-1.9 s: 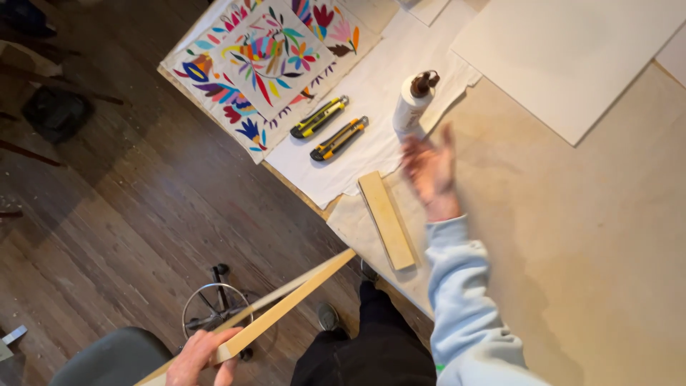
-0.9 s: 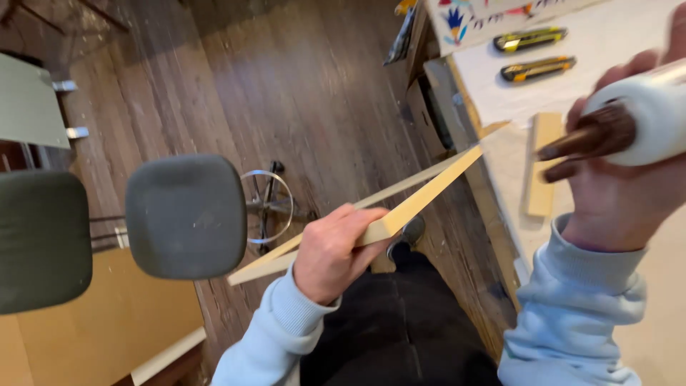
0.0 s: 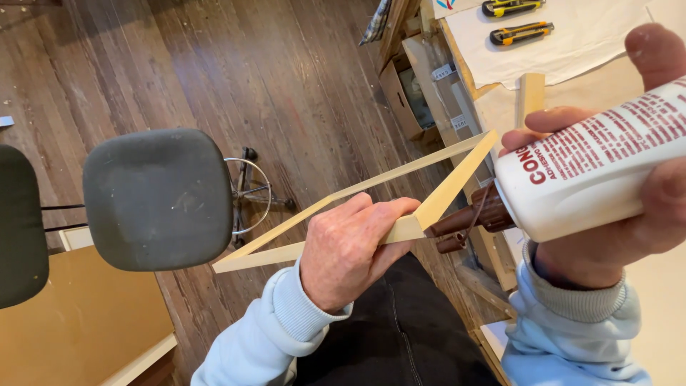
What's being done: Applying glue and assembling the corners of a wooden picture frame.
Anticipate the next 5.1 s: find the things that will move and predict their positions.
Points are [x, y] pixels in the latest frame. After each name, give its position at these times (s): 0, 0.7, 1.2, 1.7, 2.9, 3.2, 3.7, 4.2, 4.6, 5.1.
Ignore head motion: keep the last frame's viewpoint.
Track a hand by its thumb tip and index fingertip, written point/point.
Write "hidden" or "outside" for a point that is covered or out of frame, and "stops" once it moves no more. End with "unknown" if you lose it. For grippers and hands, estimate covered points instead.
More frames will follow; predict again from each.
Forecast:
light wooden picture frame: [370, 206] [370, 201] [368, 192] [365, 186] [379, 172] [395, 170] [391, 170] [337, 102] [268, 48] [248, 66]
white glue bottle with brown nozzle: [595, 172] [591, 165] [586, 155] [580, 149] [665, 60] outside [609, 51] [608, 39] [607, 16] [607, 16]
left hand: [410, 244]/[411, 203] [412, 240]/[416, 191] [409, 233]/[412, 182] [408, 226]/[408, 176] [416, 211]/[421, 172] [410, 193]/[407, 166] [375, 198]/[377, 180] [310, 168]/[322, 168] [339, 149]/[343, 124] [390, 186]/[395, 147]
right hand: [673, 177]/[636, 63] [675, 177]/[577, 112] [667, 149]/[586, 82] [658, 151]/[564, 101] outside outside [594, 42]/[596, 20] [540, 42]/[548, 4] [364, 174]/[381, 108] [376, 231]/[401, 155]

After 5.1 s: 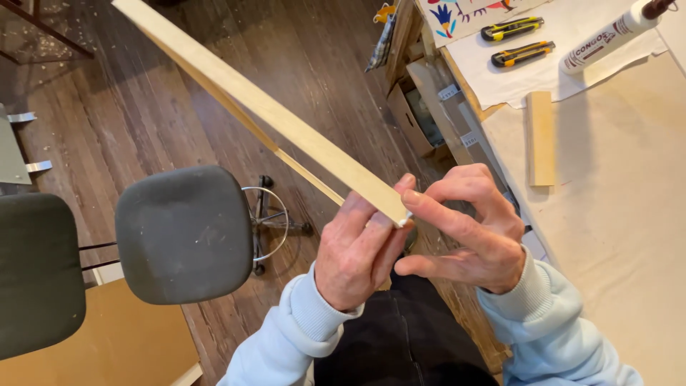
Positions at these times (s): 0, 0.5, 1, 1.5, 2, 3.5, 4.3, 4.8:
light wooden picture frame: [268, 123] [288, 126] [303, 133] [298, 131] [297, 127] [320, 124] stops
left hand: [406, 221]/[407, 188] [427, 231]/[432, 193] [441, 233]/[444, 190] [445, 231]/[446, 191] [448, 227]/[451, 191] [453, 236]/[460, 195] [455, 229]/[463, 191] [458, 228]/[463, 188]
right hand: [395, 268]/[414, 196] [417, 295]/[435, 219] [454, 338]/[475, 210] [452, 339]/[458, 219] [490, 349]/[516, 218] [568, 377]/[638, 252] [484, 371]/[541, 245] [563, 376]/[623, 229]

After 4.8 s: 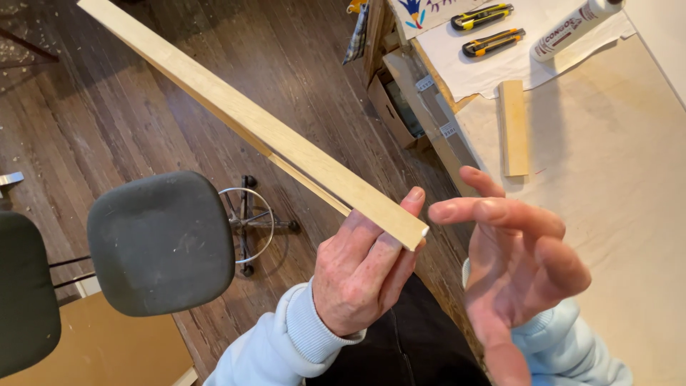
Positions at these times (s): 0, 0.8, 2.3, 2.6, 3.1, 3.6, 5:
light wooden picture frame: [260, 136] [260, 133] [262, 135] [265, 135] [239, 127] [271, 196] [346, 177]
left hand: [416, 238]/[415, 199] [417, 234]/[417, 201] [421, 237]/[421, 202] [424, 234]/[422, 201] [357, 183]/[351, 151] [87, 163]/[102, 161] [286, 178]/[303, 159]
right hand: outside/[562, 243] outside/[567, 305] outside/[523, 290] outside/[547, 286] [516, 342]/[591, 232] [432, 258]/[493, 191] [469, 234]/[484, 118]

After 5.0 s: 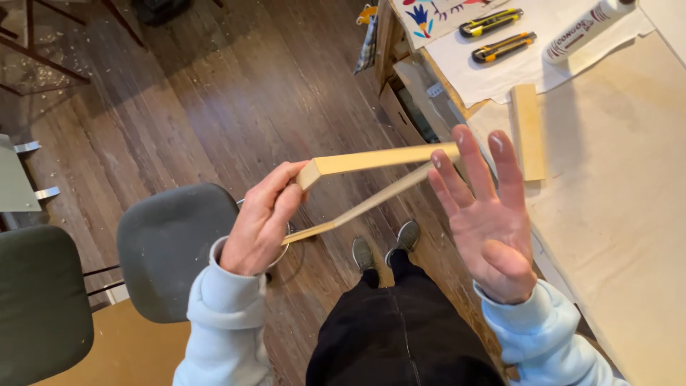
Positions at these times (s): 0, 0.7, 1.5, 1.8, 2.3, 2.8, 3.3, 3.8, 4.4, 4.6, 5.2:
light wooden picture frame: [359, 188] [269, 126] [254, 135] [256, 134] [255, 140] [254, 136] [260, 134] [258, 136] [263, 134] [271, 133] [269, 134]
left hand: [301, 190]/[317, 171] [412, 217]/[396, 202] [435, 221]/[421, 204] [445, 223]/[430, 207] [458, 222]/[445, 203] [441, 204]/[429, 186] [452, 212]/[441, 196] [452, 216]/[439, 197] [451, 212]/[439, 198] [453, 215]/[444, 202] [449, 218]/[437, 200]
right hand: [480, 245]/[493, 129] [440, 322]/[480, 273] [606, 316]/[575, 180] [599, 330]/[579, 186] [453, 364]/[531, 304] [650, 330]/[606, 190] [501, 353]/[561, 236] [467, 345]/[521, 253] [658, 280]/[553, 168] [544, 328]/[539, 183] [481, 330]/[484, 196]

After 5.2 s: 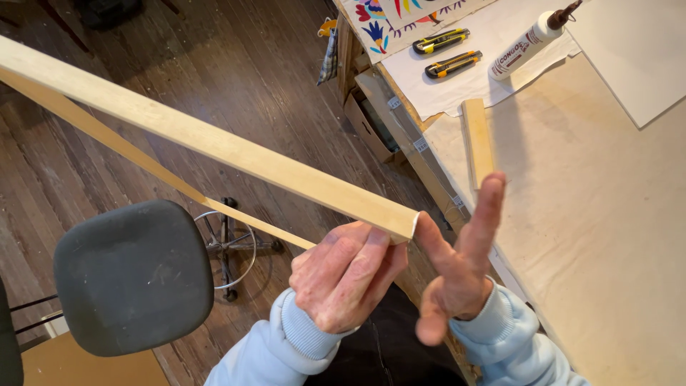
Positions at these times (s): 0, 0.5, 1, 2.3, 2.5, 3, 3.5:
light wooden picture frame: [209, 159] [218, 154] [218, 152] [224, 159] [225, 160] [226, 161] [233, 153]
left hand: [398, 234]/[383, 219] [409, 246]/[395, 239] [415, 250]/[402, 243] [416, 251]/[403, 245] [418, 252]/[405, 245] [415, 253]/[402, 249] [417, 267]/[407, 255]
right hand: [434, 343]/[429, 212] [559, 323]/[438, 222] [570, 329]/[435, 247] [539, 357]/[447, 247] [550, 337]/[443, 246] [550, 319]/[446, 254] [577, 311]/[432, 264]

